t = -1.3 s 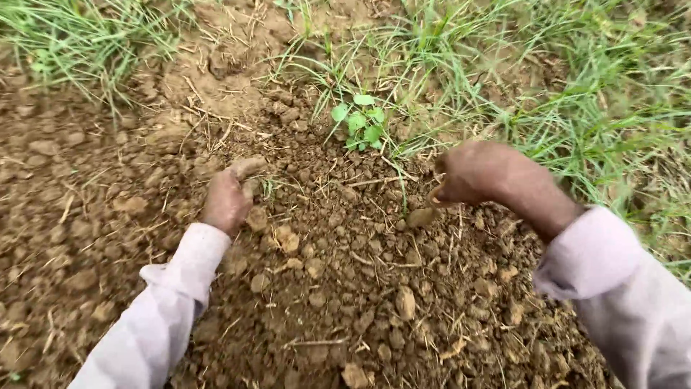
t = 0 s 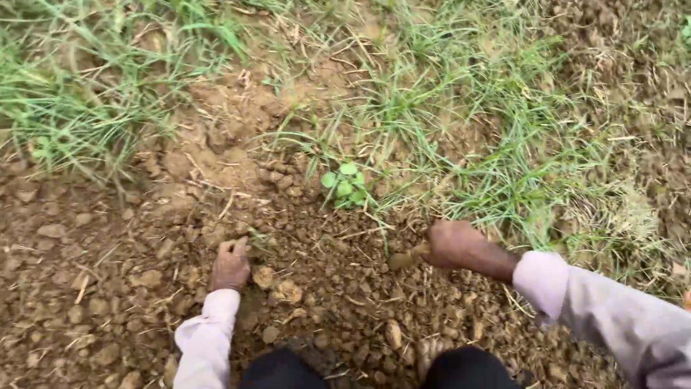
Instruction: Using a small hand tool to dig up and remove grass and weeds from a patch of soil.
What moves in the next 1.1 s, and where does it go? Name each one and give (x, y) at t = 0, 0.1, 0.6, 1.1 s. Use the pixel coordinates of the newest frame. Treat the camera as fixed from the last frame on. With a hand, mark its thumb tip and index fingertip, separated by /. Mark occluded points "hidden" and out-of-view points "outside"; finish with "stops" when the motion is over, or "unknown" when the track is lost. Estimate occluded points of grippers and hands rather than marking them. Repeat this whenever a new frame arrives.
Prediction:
left hand: (243, 257)/(245, 242) (237, 259)/(239, 245) (254, 212)/(267, 201) (323, 198)/(322, 195)
right hand: (413, 259)/(446, 259) (408, 260)/(444, 262) (363, 239)/(392, 237) (436, 295)/(431, 268)

